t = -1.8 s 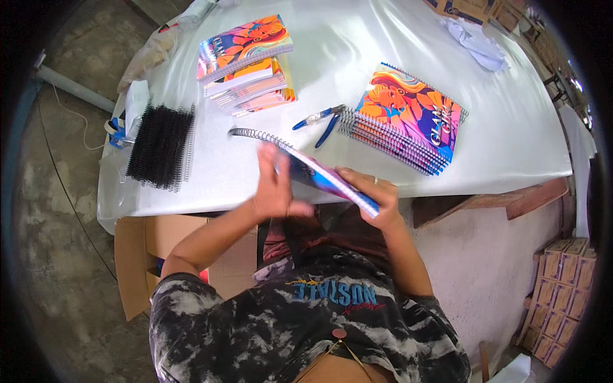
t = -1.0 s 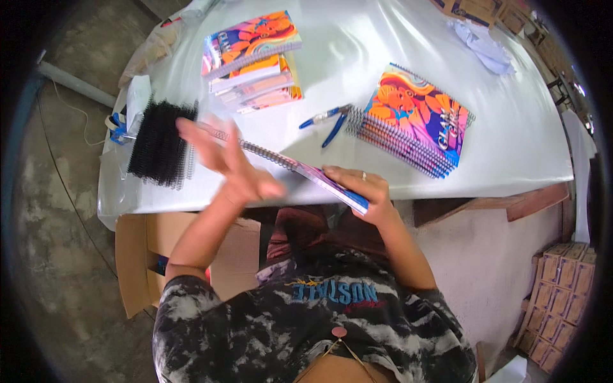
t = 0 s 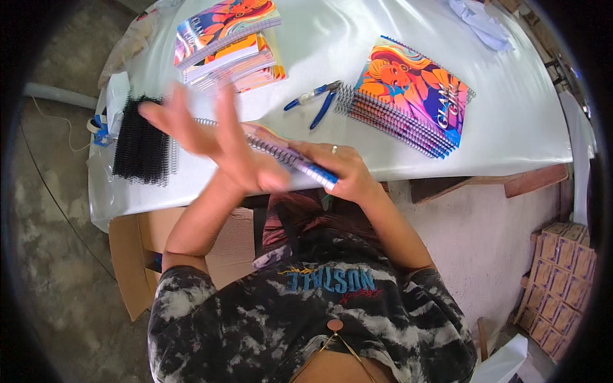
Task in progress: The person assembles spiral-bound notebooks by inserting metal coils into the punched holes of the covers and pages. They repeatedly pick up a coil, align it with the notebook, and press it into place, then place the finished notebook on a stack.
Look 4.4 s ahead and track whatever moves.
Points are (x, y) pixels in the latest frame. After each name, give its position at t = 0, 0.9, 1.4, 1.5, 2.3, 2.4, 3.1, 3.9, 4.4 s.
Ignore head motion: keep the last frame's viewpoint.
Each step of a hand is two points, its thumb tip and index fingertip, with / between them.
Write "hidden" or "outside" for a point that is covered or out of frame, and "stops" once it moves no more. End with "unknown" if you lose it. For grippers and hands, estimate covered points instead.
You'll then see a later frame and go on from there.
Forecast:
colorful Glam Girl notebook: (285, 156) (288, 148) (263, 119) (310, 157) (303, 178) (302, 188) (318, 192) (416, 88) (414, 82)
black spiral coil: (257, 144) (247, 146) (261, 105) (270, 110) (336, 152) (338, 153) (357, 163) (430, 63) (429, 59)
left hand: (322, 197)/(272, 152) (336, 206)/(308, 160) (352, 187)/(337, 127) (344, 193)/(331, 120) (288, 150)/(287, 145) (293, 154)/(292, 148) (308, 160)/(309, 148) (363, 65)/(356, 73) (232, 41)/(229, 33)
right hand: (313, 175)/(293, 150) (303, 186)/(295, 160) (309, 168)/(300, 142) (305, 166)/(296, 130) (303, 161)/(306, 146) (300, 170)/(301, 150) (318, 166)/(323, 150) (449, 132)/(452, 128) (458, 160)/(474, 156)

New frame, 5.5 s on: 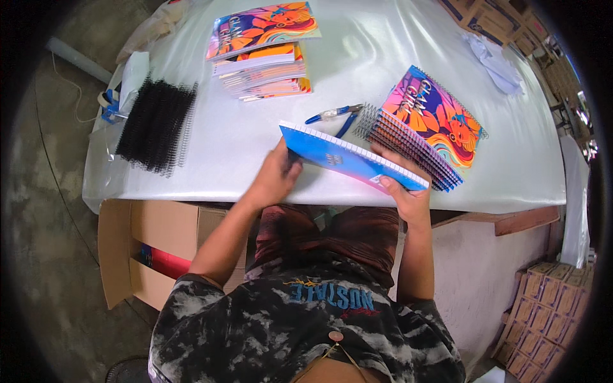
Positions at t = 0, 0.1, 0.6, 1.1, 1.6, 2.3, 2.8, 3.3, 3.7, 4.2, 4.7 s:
colorful Glam Girl notebook: (350, 163) (349, 160) (356, 153) (357, 148) (357, 154) (344, 159) (340, 165) (341, 183) (350, 209) (321, 249) (346, 179)
black spiral coil: hidden hidden (181, 103) (285, 107) (269, 97) (285, 111) (285, 116) (265, 127) (246, 167) (224, 281) (227, 153)
blue-handled pliers: (342, 115) (342, 115) (342, 115) (342, 115) (342, 115) (342, 115) (342, 115) (342, 115) (342, 115) (342, 115) (247, 26)
left hand: (296, 163)/(302, 142) (258, 138)/(262, 129) (172, 124)/(181, 107) (281, 105)/(280, 116) (291, 109)/(292, 99) (275, 122)/(283, 106) (310, 147)/(301, 81) (285, 56)/(265, 23) (283, 52)/(266, 25) (329, 113)/(328, 96) (240, 27)/(233, 26)
right hand: (382, 177)/(382, 157) (383, 180)/(381, 161) (389, 169)/(389, 149) (390, 167)/(393, 146) (390, 170)/(389, 151) (377, 184)/(372, 161) (370, 183)/(366, 163) (372, 203)/(369, 183) (383, 225)/(378, 209) (358, 243)/(346, 230) (387, 194)/(382, 183)

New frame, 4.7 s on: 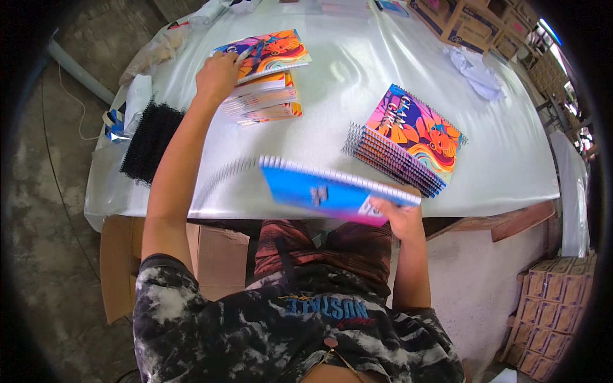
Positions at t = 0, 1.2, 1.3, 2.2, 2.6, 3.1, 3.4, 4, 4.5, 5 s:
colorful Glam Girl notebook: (335, 191) (324, 192) (320, 195) (319, 199) (308, 198) (302, 172) (296, 162) (289, 163) (301, 228) (306, 205)
black spiral coil: (230, 170) (265, 148) (252, 154) (260, 158) (298, 190) (279, 148) (285, 141) (285, 148) (334, 191) (342, 187)
blue-handled pliers: (245, 57) (270, 66) stops
left hand: (239, 58)/(232, 56) (298, 236)/(300, 188) (299, 235)/(291, 184) (312, 248)/(315, 209) (324, 245)/(317, 189) (323, 249)/(318, 189) (329, 250)/(326, 192) (333, 247)/(331, 188) (274, 188)/(279, 175) (286, 178)/(286, 171)
right hand: (373, 202)/(368, 193) (354, 203)/(349, 188) (346, 211)/(344, 190) (335, 213)/(335, 193) (321, 213)/(320, 193) (328, 197)/(325, 176) (327, 200)/(323, 174) (315, 203)/(316, 172) (300, 187)/(297, 176) (304, 187)/(315, 175)

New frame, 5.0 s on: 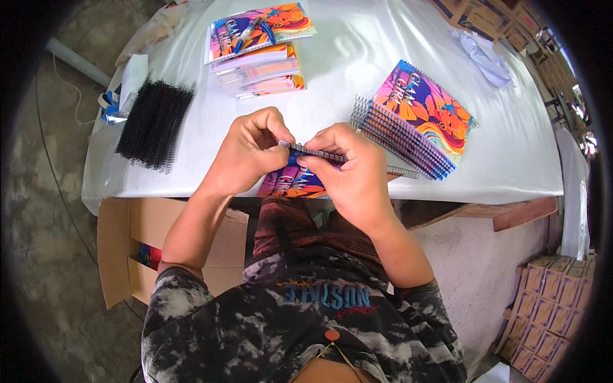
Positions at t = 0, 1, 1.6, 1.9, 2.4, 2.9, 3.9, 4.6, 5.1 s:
colorful Glam Girl notebook: (306, 179) (408, 141) (425, 109) stops
black spiral coil: (347, 160) (447, 190) (410, 130) (402, 118) stops
colorful Glam Girl notebook: (259, 31) (259, 31) (259, 31) (259, 31) outside (329, 142) (328, 148) (338, 144) (354, 141)
black spiral coil: hidden hidden hidden hidden hidden hidden hidden (161, 129) (233, 115)
left hand: (285, 150)/(285, 142) (343, 113)/(332, 79) (376, 81)/(370, 84) (354, 56)/(347, 50) outside (273, 142)/(270, 119) (273, 163)/(280, 142) (161, 132)/(158, 126) (237, 98)/(247, 102)
right hand: (304, 160)/(317, 147) (466, 163)/(480, 150) (455, 160)/(464, 150) (454, 168)/(468, 160) (408, 142)/(421, 123) (367, 148)/(369, 140) (364, 155)/(362, 138) (374, 157)/(373, 138) (390, 154)/(392, 134)

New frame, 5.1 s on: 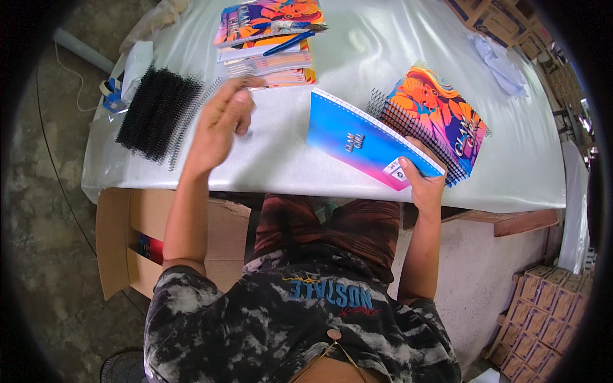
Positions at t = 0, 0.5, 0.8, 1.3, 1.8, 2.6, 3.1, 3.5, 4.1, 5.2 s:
colorful Glam Girl notebook: (366, 144) (366, 142) (363, 147) (357, 155) (350, 164) (327, 179) (333, 171) (343, 161) (344, 158) (344, 156)
black spiral coil: (239, 110) (297, 97) (281, 90) (299, 109) (293, 121) (264, 135) (239, 98) (251, 110) (274, 108) (264, 96)
left hand: (244, 92)/(255, 96) (300, 91)/(296, 111) (302, 88)/(300, 94) (299, 114)/(300, 99) (283, 128)/(305, 102) (307, 208)/(280, 134) (299, 120)/(298, 99) (297, 130)/(295, 117) (299, 126)/(294, 112) (307, 107)/(291, 105)
right hand: (402, 160)/(405, 139) (399, 160)/(402, 141) (399, 164)/(399, 146) (387, 174)/(383, 158) (379, 181)/(374, 163) (352, 196)/(350, 176) (362, 183)/(357, 167) (375, 172)/(373, 158) stops

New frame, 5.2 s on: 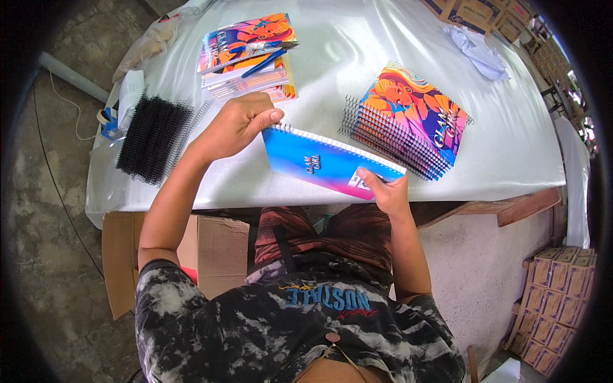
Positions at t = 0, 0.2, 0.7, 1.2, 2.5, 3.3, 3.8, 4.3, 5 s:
colorful Glam Girl notebook: (327, 163) (325, 164) (320, 180) (328, 182) (314, 173) (279, 148) (299, 172) (285, 180) (314, 184)
black spiral coil: (244, 115) (225, 106) (221, 125) (239, 130) (247, 133) (267, 131) (266, 141) (288, 137) (352, 166)
left hand: (283, 120)/(270, 120) (289, 111)/(272, 113) (293, 192)/(252, 114) (296, 230)/(272, 162) (320, 172)/(303, 143) (321, 236)/(309, 172) (331, 226)/(313, 147) (236, 174)/(242, 145) (290, 156)/(289, 150)
right hand: (360, 173)/(359, 160) (356, 174)/(354, 160) (349, 190)/(344, 171) (349, 196)/(341, 180) (322, 181)/(317, 160) (320, 187)/(313, 156) (307, 188)/(299, 158) (295, 186)/(294, 136) (326, 167)/(334, 159)

